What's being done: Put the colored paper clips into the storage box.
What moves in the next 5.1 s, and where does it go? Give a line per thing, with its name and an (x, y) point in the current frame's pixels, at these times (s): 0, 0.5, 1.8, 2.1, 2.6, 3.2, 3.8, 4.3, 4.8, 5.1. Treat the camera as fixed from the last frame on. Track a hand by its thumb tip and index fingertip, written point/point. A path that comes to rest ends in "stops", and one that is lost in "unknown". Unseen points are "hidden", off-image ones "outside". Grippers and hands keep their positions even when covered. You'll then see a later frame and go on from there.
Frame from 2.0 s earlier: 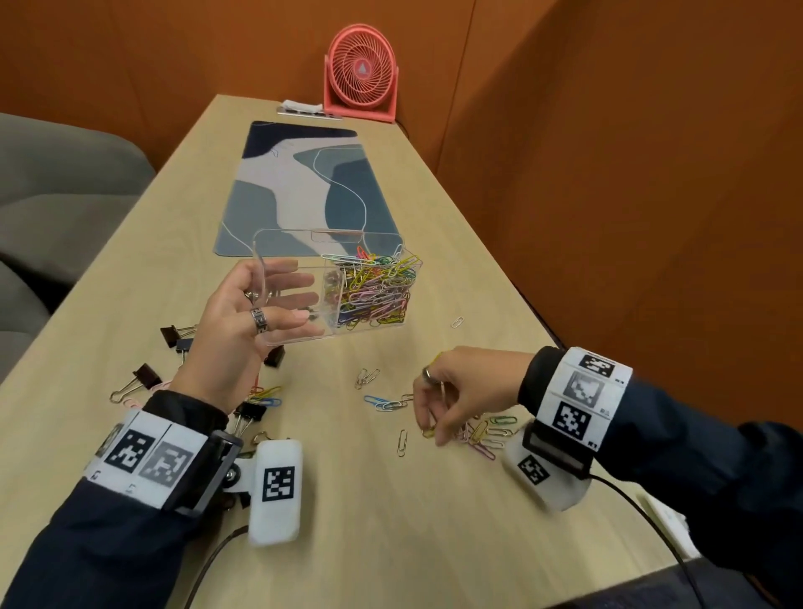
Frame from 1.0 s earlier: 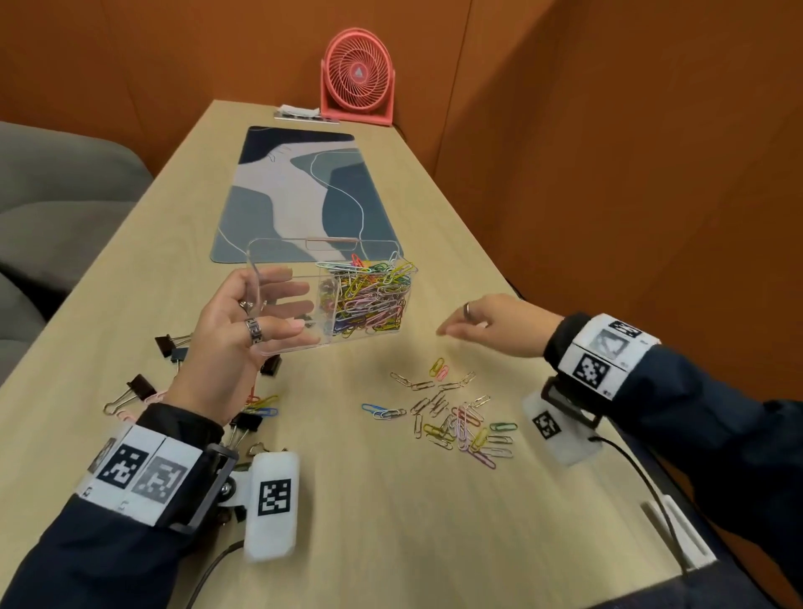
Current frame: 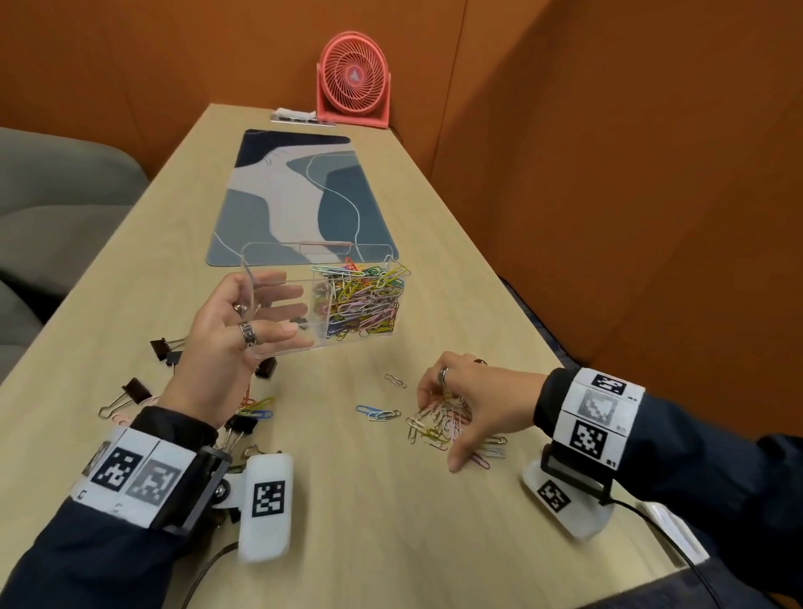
clear plastic storage box: (325, 299) (324, 295) (341, 311) (339, 312) (334, 301) (334, 301) (336, 301) (346, 309) (338, 301) (339, 303)
bunch of colored paper clips: (444, 421) (449, 401) (351, 282) (352, 287) hidden hidden hidden hidden hidden hidden
bunch of green, yellow and pink paper clips: hidden (479, 449) (479, 449) (479, 449) (479, 449) (478, 449) (462, 434) (395, 259) hidden hidden
left hand: (290, 334)/(289, 279) (288, 332)/(287, 276) (309, 354)/(311, 288) (309, 352)/(308, 288) (295, 338)/(298, 282) (297, 338)/(298, 282) (297, 337)/(298, 283) (304, 344)/(310, 287) (299, 339)/(300, 283) (301, 340)/(302, 283)
right hand: (444, 466)/(418, 407) (432, 436)/(429, 415) (361, 283)/(365, 275) (360, 278)/(347, 272) (434, 270)/(431, 274) (476, 477)/(472, 436) (466, 441)/(466, 436) (398, 271)/(399, 255) (442, 323)/(442, 331) (466, 403)/(461, 386)

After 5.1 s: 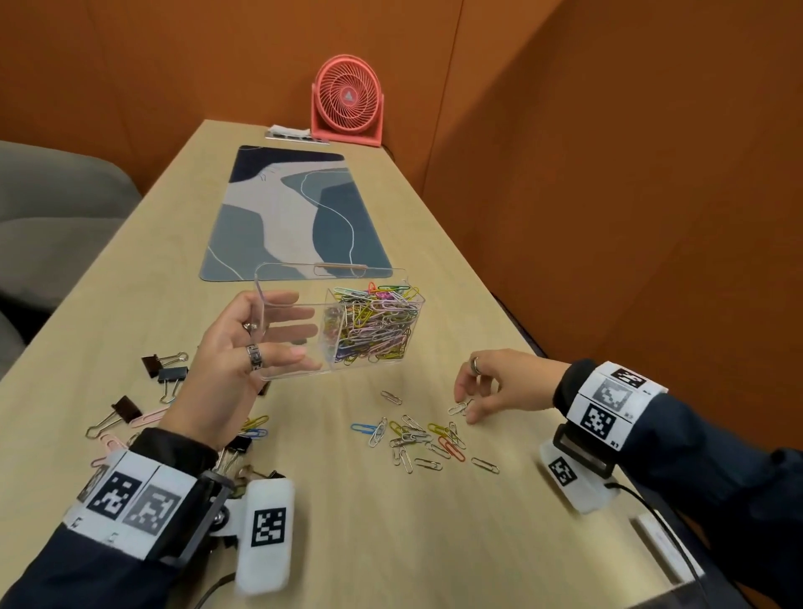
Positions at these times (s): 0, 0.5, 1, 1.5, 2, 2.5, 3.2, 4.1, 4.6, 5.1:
few white paper clips: (462, 407) (456, 411) (451, 424) (411, 267) (370, 286) hidden hidden hidden hidden hidden
bunch of yellow and silver paper clips: hidden hidden hidden (440, 430) (440, 430) (440, 430) (440, 434) (422, 438) (423, 438) (422, 267)
right hand: (462, 420)/(456, 402) (460, 411)/(467, 412) (440, 417)/(451, 413) (404, 265)/(416, 267) (376, 278)/(365, 275) (436, 271)/(437, 297) (436, 439)/(468, 428) (425, 441)/(427, 434) (427, 441)/(423, 434) (421, 281)/(423, 273)

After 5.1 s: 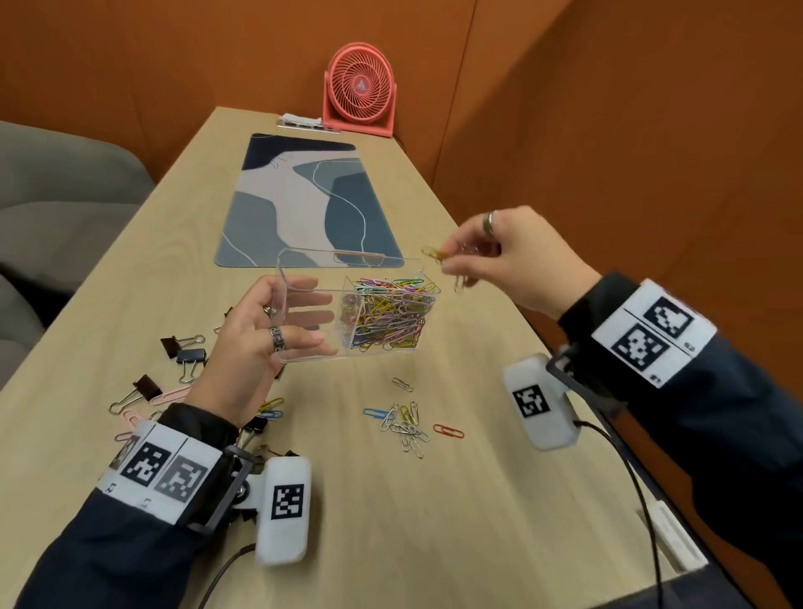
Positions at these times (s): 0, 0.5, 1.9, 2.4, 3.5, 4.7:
clear plastic storage box: (355, 308) (353, 305) (345, 298) (348, 300) (350, 304) (329, 287)
bunch of yellow and silver paper clips: (439, 255) (386, 278) hidden hidden hidden hidden
bunch of silver paper clips: (409, 432) (409, 432) (410, 431) (398, 419) hidden hidden
left hand: (315, 340)/(319, 286) (314, 339)/(316, 284) (309, 334)/(309, 281) (312, 337)/(311, 281) (314, 339)/(316, 284) (292, 324)/(290, 273)
right hand: (437, 269)/(440, 262) (391, 267)/(386, 259) (407, 438)/(414, 404) (393, 430)/(405, 425) (454, 305)/(467, 304) (387, 411)/(398, 376)

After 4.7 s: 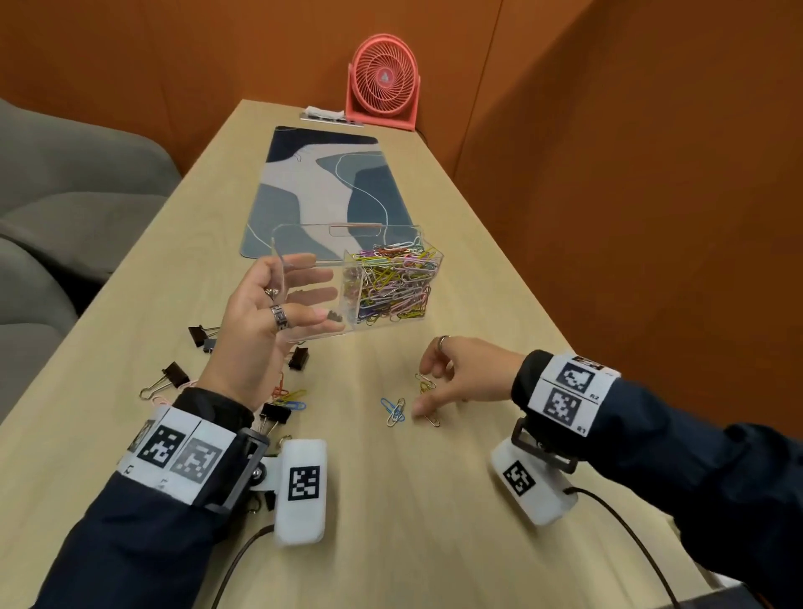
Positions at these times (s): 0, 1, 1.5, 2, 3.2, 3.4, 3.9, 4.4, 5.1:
clear plastic storage box: (356, 280) (365, 288) (371, 292) (366, 287) (360, 284) (360, 283) (357, 281) (361, 285) (370, 293)
few yellow and white paper clips: (428, 392) (427, 398) (438, 230) (415, 251) hidden hidden hidden hidden hidden
small bunch of blue paper clips: (394, 409) (394, 409) (394, 409) (394, 409) (394, 409) (394, 409) (389, 402) (385, 404) (446, 245)
left hand: (319, 317)/(318, 265) (329, 322)/(328, 269) (334, 327)/(335, 272) (335, 331)/(330, 270) (324, 319)/(323, 268) (324, 320)/(323, 268) (322, 318)/(318, 267) (327, 323)/(323, 267) (335, 333)/(336, 271)
right hand: (410, 408)/(420, 372) (427, 396)/(426, 394) (435, 234)/(439, 232) (415, 234)/(405, 225) (438, 413)/(443, 403) (443, 415)/(448, 404) (386, 417)/(387, 395) (390, 404)/(392, 396) (448, 256)/(466, 250)

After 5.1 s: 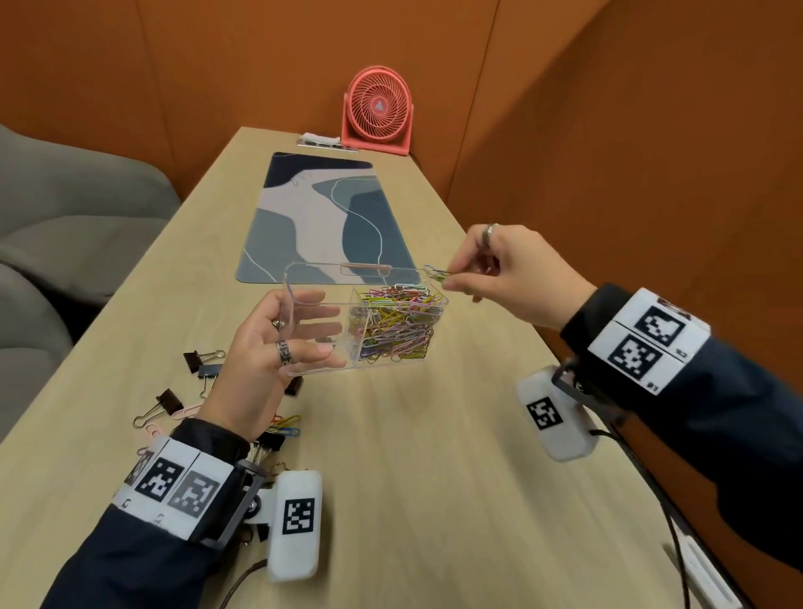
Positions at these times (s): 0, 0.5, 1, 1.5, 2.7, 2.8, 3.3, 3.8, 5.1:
clear plastic storage box: (363, 320) (366, 324) (371, 326) (366, 322) (368, 323) (367, 325) (366, 325) (367, 326) (276, 305)
small bunch of blue paper clips: (437, 272) (388, 294) hidden hidden hidden hidden hidden hidden hidden
left hand: (328, 360)/(330, 298) (333, 364)/(334, 303) (334, 366)/(336, 305) (325, 357)/(332, 300) (332, 366)/(335, 304) (334, 367)/(335, 304) (328, 361)/(335, 306) (329, 360)/(336, 305) (232, 345)/(231, 285)
right hand: (439, 283)/(455, 277) (398, 289)/(394, 285) (420, 307)/(411, 308) (432, 299)/(428, 301) (408, 286)/(404, 293) (410, 278)/(402, 285) (386, 284)/(373, 285) (370, 298)/(374, 297) (366, 327)/(373, 336)

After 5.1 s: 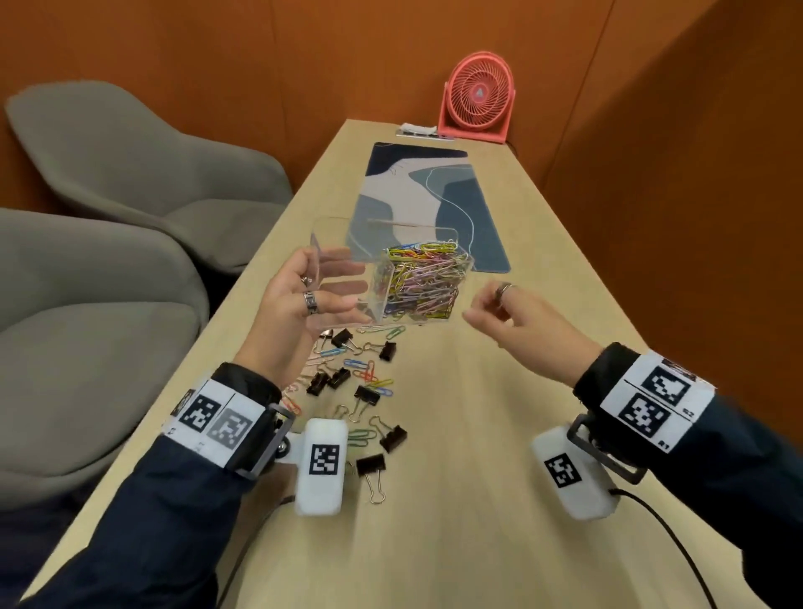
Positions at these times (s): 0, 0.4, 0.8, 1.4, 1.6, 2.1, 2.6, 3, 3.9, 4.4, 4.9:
clear plastic storage box: (388, 276) (313, 273) (307, 268) (314, 274) (315, 277) (319, 282) (313, 279) (294, 265) stops
bunch of large red, blue and yellow paper clips: (371, 379) (366, 374) (357, 371) (365, 372) (401, 303) (330, 248) (320, 247) (301, 239) stops
large green paper clips: (360, 437) (360, 437) (360, 437) (360, 437) (360, 437) (360, 437) (360, 437) (360, 437) (375, 374) (388, 332) hidden
left hand: (351, 306)/(353, 257) (281, 302)/(279, 257) (277, 301)/(273, 256) (279, 307)/(279, 260) (280, 310)/(282, 262) (278, 315)/(286, 264) (273, 311)/(280, 262) (256, 300)/(261, 254) (260, 301)/(263, 255) stops
right hand: (463, 305)/(468, 314) (376, 399)/(354, 361) (365, 380)/(368, 372) (377, 375)/(384, 371) (408, 307)/(424, 311) (346, 248)/(352, 233) (337, 231)/(338, 228) (348, 382)/(358, 384) (367, 379)/(360, 370) (383, 328)/(387, 362) (296, 446)/(307, 428)

